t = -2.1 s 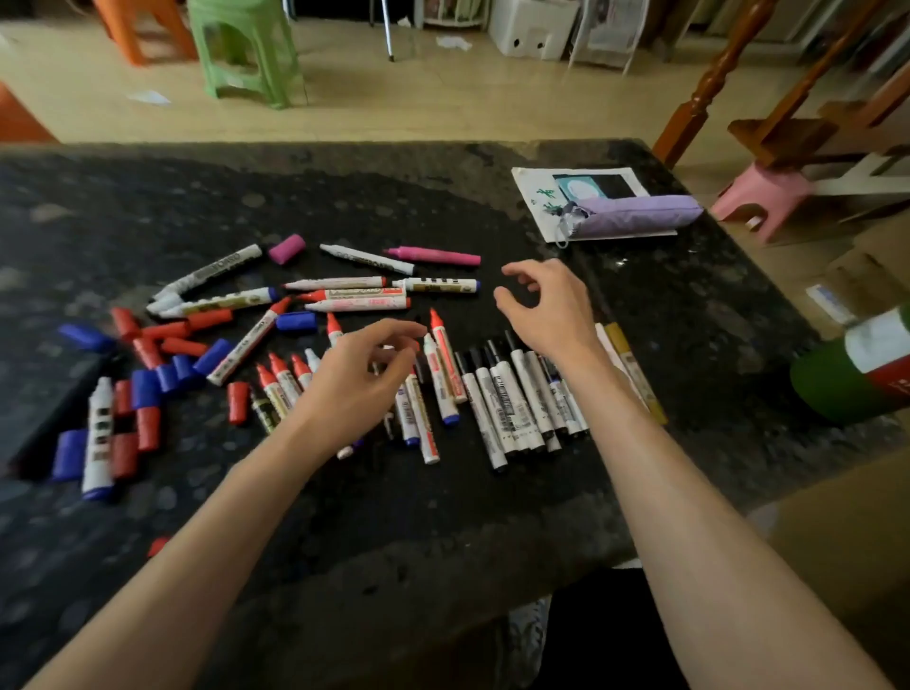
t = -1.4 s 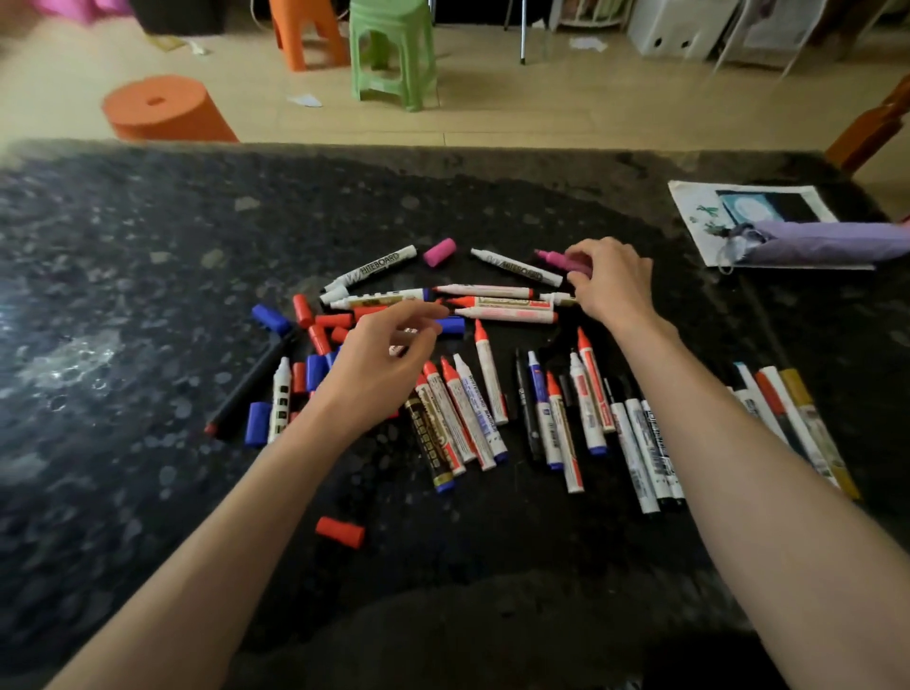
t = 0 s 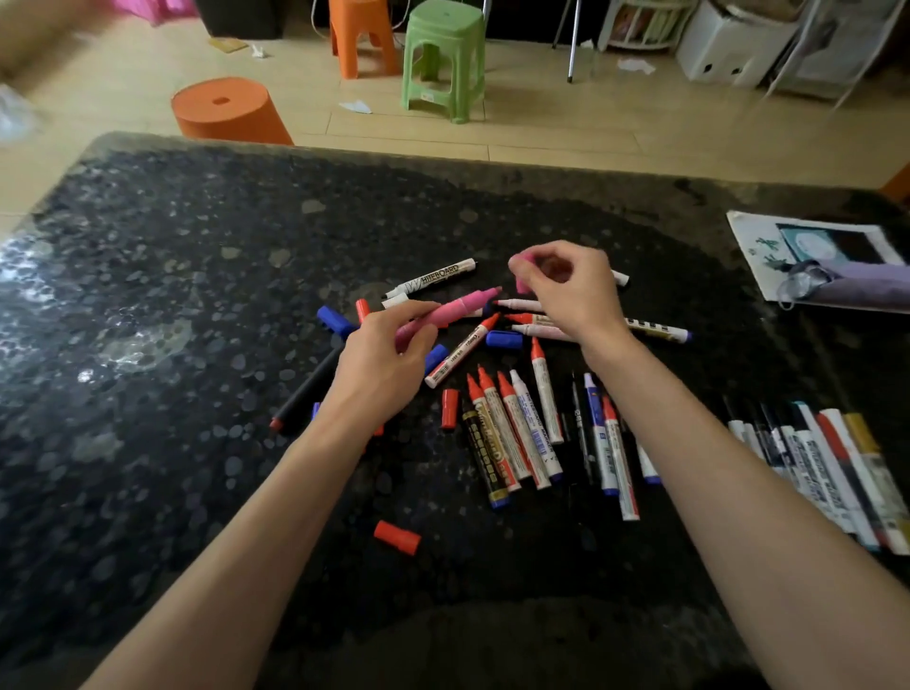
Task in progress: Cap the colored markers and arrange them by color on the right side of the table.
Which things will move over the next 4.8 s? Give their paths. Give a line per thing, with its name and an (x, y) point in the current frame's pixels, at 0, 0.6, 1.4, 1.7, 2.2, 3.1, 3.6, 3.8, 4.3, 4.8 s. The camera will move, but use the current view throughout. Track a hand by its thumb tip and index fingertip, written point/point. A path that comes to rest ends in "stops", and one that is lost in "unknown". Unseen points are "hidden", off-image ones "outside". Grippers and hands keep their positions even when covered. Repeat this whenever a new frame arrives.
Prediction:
pink marker: (448, 312) (556, 369) (563, 386) (611, 388) (835, 427) (875, 488) stops
pink marker cap: (525, 270) (621, 351) (599, 383) (626, 366) (819, 352) (797, 397) (786, 418) stops
slim white marker with black print: (617, 277) (617, 277) (617, 277) (617, 277) (617, 277) (617, 277) (617, 277) (617, 277) (575, 245) (541, 351)
left hand: (429, 321)/(442, 302) (508, 363)/(532, 343) (524, 377)/(541, 384) (552, 376)/(567, 384) (593, 376)/(607, 362) (568, 355)/(585, 345) (510, 314)/(528, 306) (507, 314)/(523, 303) (506, 323)/(516, 307) (514, 323)/(524, 331)
right hand: (515, 260)/(517, 260) (639, 343)/(637, 331) (591, 385)/(581, 368) (610, 369)/(609, 356) (805, 350)/(800, 329) (745, 377)/(765, 349) (565, 308)/(577, 283) (572, 275)/(584, 245) (567, 260)/(571, 246) (557, 364)/(544, 335)

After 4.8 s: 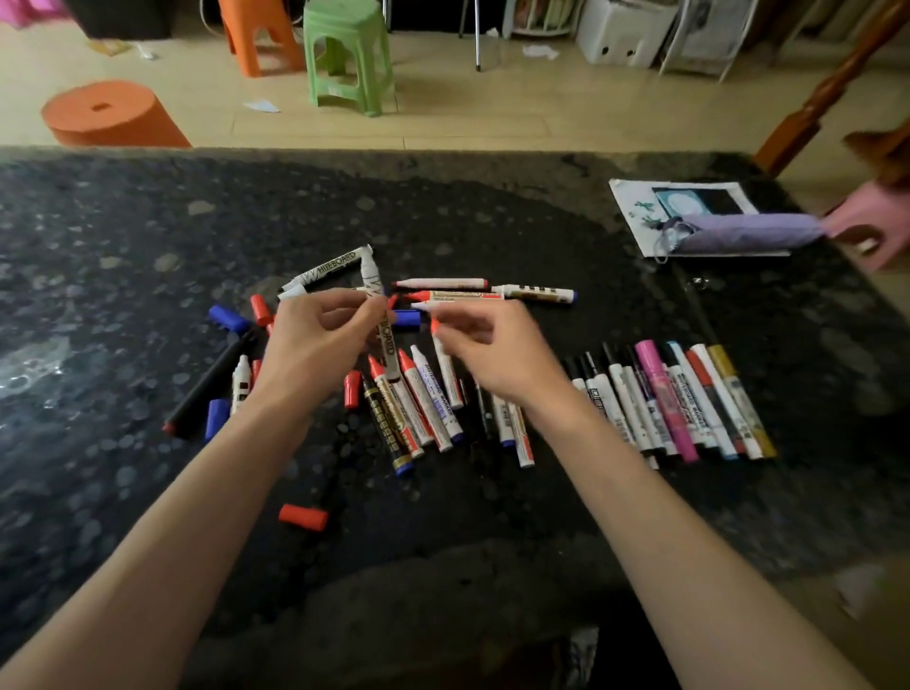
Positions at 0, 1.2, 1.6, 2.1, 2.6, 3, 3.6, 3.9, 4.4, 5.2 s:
slim white marker with black print: (380, 310) (409, 346) (402, 346) (400, 347) (411, 357) (434, 367) (638, 393) hidden hidden hidden
black marker cap: hidden (492, 341) (482, 338) (475, 340) (475, 351) (481, 356) (621, 339) hidden hidden hidden
slim black marker cap: (521, 374) (521, 374) (521, 374) (521, 374) (521, 374) (521, 374) (521, 374) (521, 374) (521, 374) (428, 366)
left hand: (383, 295)/(393, 301) (420, 348)/(427, 342) (417, 350)/(424, 341) (419, 351)/(428, 341) (421, 353)/(435, 345) (430, 363)/(443, 382) (457, 360)/(475, 349) (458, 363)/(476, 350) (447, 360)/(467, 348) (439, 369)/(430, 357)
right hand: (439, 331)/(423, 305) (491, 358)/(484, 330) (480, 351)/(474, 327) (474, 350)/(467, 327) (471, 357)/(465, 336) (467, 367)/(467, 351) (618, 359)/(639, 355) (616, 358)/(630, 345) (517, 388)/(508, 346) (493, 375)/(492, 360)

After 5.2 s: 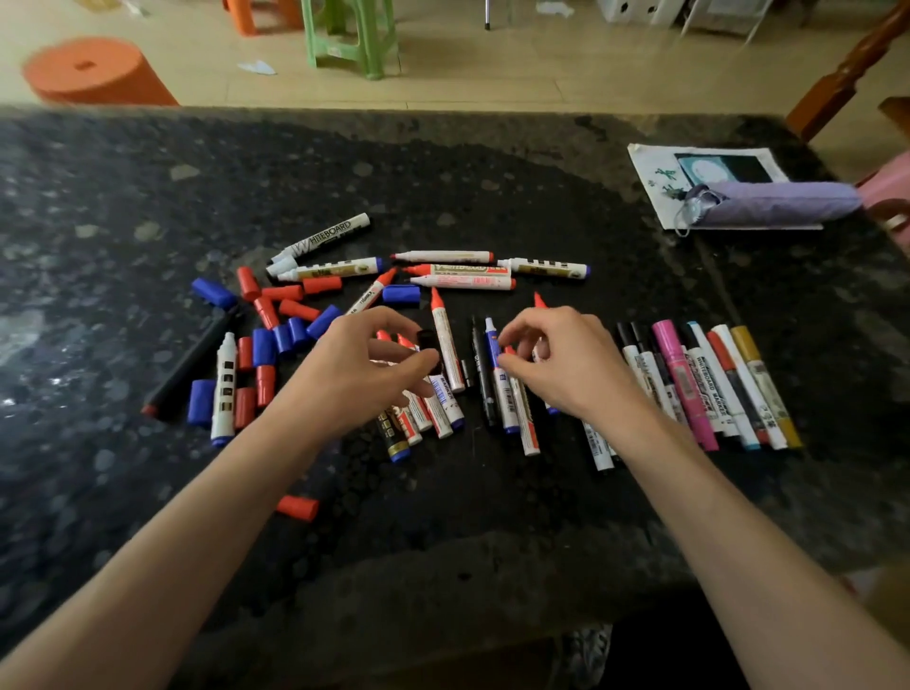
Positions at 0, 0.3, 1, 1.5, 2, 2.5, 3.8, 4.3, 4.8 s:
slim black marker: (482, 374) (482, 371) (504, 324) (502, 327) (478, 329) (476, 343) hidden hidden hidden
slim black marker cap: (428, 346) (429, 353) (422, 320) (412, 313) (410, 328) (410, 334) hidden hidden hidden
wide black marker cap: (466, 374) (466, 374) (466, 374) (466, 374) (466, 374) (466, 374) (466, 374) (465, 372) (373, 347)
left hand: (440, 350)/(430, 337) (427, 352)/(441, 332) (419, 319)/(434, 296) (414, 311)/(409, 303) (420, 332)/(429, 321) (416, 340)/(434, 327) (389, 303)/(420, 281) (334, 301)/(368, 281) (367, 338)/(374, 340)
right hand: (498, 356)/(498, 340) (474, 367)/(490, 356) (504, 339)/(496, 323) (516, 338)/(497, 317) (502, 336)/(480, 310) (482, 352)/(465, 333) (554, 345)/(556, 333) (451, 382)/(452, 345) (357, 360)/(349, 324)

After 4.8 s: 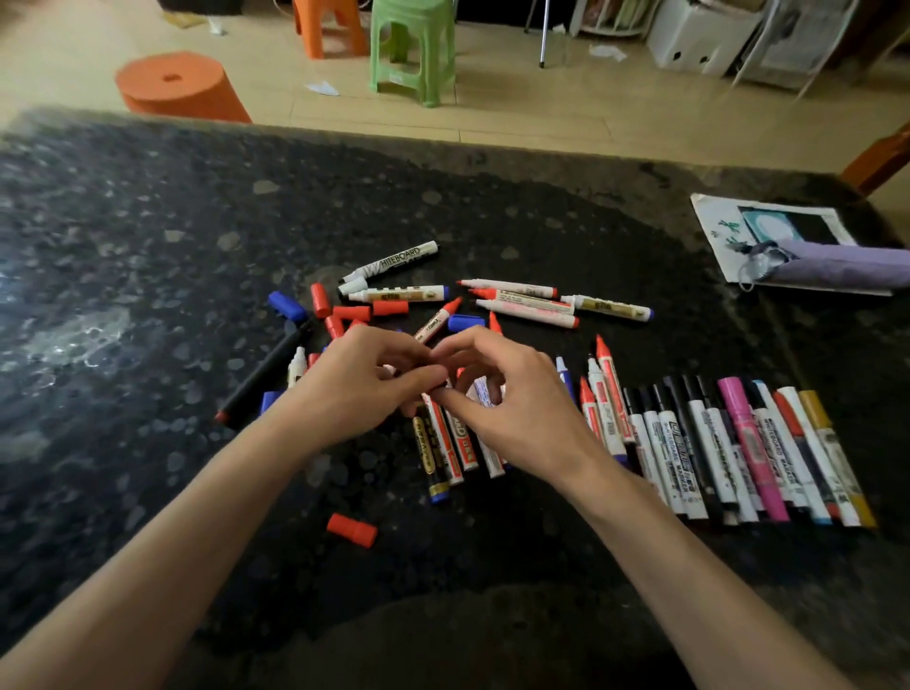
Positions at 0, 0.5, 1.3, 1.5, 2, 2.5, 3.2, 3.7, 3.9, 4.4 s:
wide black marker cap: (446, 378) (303, 342) (220, 317) (217, 336) (233, 366) (360, 377) (438, 356) (459, 355) (459, 356) (382, 361)
black marker with red end: (262, 373) (262, 373) (262, 373) (262, 373) (270, 361) (407, 369) (531, 355) (523, 362) (524, 364) (585, 356)
left hand: (442, 369)/(449, 373) (321, 349)/(330, 336) (237, 322)/(239, 311) (246, 347)/(228, 332) (271, 376)/(240, 383) (415, 384)/(399, 394) (448, 369)/(450, 347) (461, 367)/(475, 342) (460, 364)/(474, 338) (391, 369)/(399, 348)
right hand: (433, 391)/(429, 355) (449, 385)/(449, 380) (404, 418)/(435, 429) (416, 406)/(437, 415) (437, 391)/(452, 403) (423, 371)/(418, 369) (536, 365)/(516, 335) (519, 368)/(504, 337) (521, 366)/(503, 337) (563, 354)/(560, 328)

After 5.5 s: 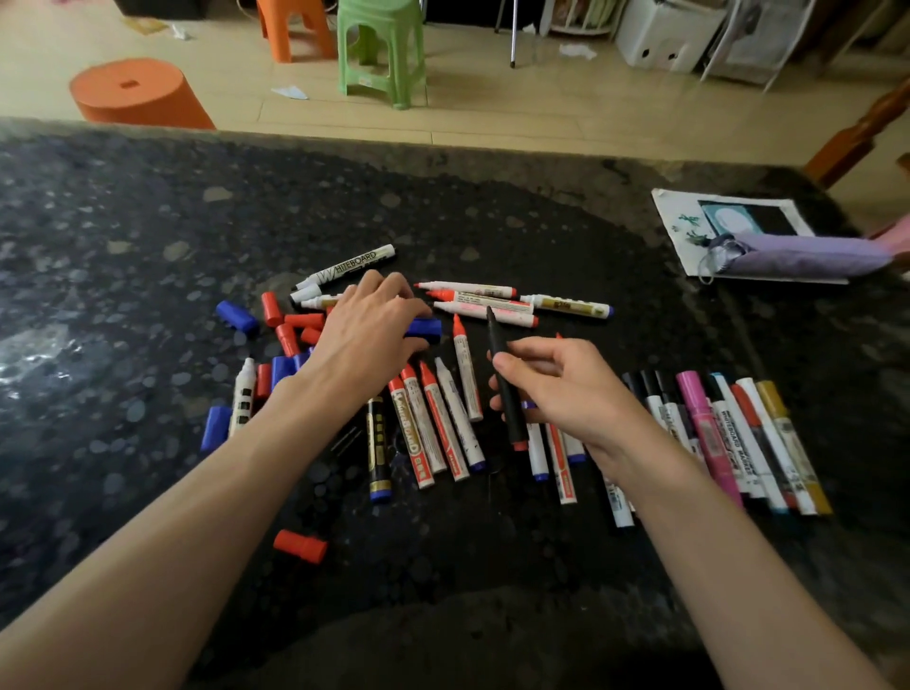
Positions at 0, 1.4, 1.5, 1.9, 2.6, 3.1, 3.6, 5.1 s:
black marker with red end: (506, 380) (507, 362) (505, 360) (500, 366) (459, 373) stops
blue marker cap: (424, 327) (385, 360) (387, 356) (396, 349) (406, 337) stops
dark red marker cap: (260, 436) (260, 436) (260, 436) (260, 436) (260, 436) (260, 436) (260, 436) (411, 502)
red marker cap: (283, 416) (283, 416) (283, 416) (283, 416) (283, 416) (283, 416) (283, 416) (345, 410)
left hand: (426, 336)/(430, 300) (391, 369)/(400, 342) (386, 366)/(397, 336) (388, 348)/(398, 320) (211, 343)/(226, 323) (230, 401)/(225, 379) (267, 397)/(269, 355) (351, 387)/(367, 365)
right hand: (497, 354)/(491, 352) (493, 358)/(489, 336) (496, 356)/(493, 332) (491, 361)/(487, 339) (448, 370)/(444, 345) (444, 370)/(441, 347) (447, 367)/(445, 343) (444, 373)/(433, 343)

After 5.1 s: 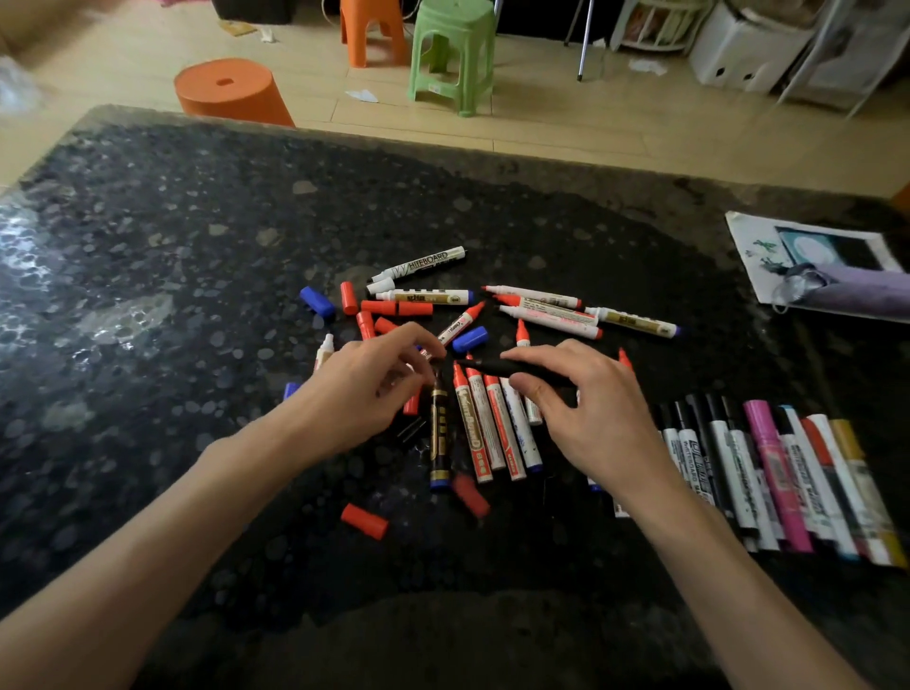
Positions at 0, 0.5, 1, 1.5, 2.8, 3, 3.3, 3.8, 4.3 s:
black marker with red end: (529, 371) (603, 359) (602, 391) (585, 370) (539, 378) (554, 400) (684, 383) (695, 479) (685, 493)
dark red marker cap: (471, 495) (524, 553) (581, 617) (500, 365) (491, 370) (490, 374) (667, 333) (671, 415) hidden
red marker cap: (412, 400) (392, 404) (392, 404) hidden hidden hidden hidden hidden hidden
left hand: (424, 379)/(441, 359) (598, 676)/(638, 638) (623, 662)/(570, 611) (506, 372)/(503, 364) (492, 367)/(508, 357) (496, 377)/(511, 356) (506, 361)/(522, 325) (525, 375)/(554, 353) (499, 356)/(531, 342)
right hand: (515, 375)/(506, 345) (586, 353)/(583, 326) (578, 381)/(571, 354) (580, 374)/(570, 341) (536, 380)/(531, 352) (524, 392)/(522, 370) (674, 368)/(680, 359) (673, 442)/(696, 445) (645, 416)/(652, 411)

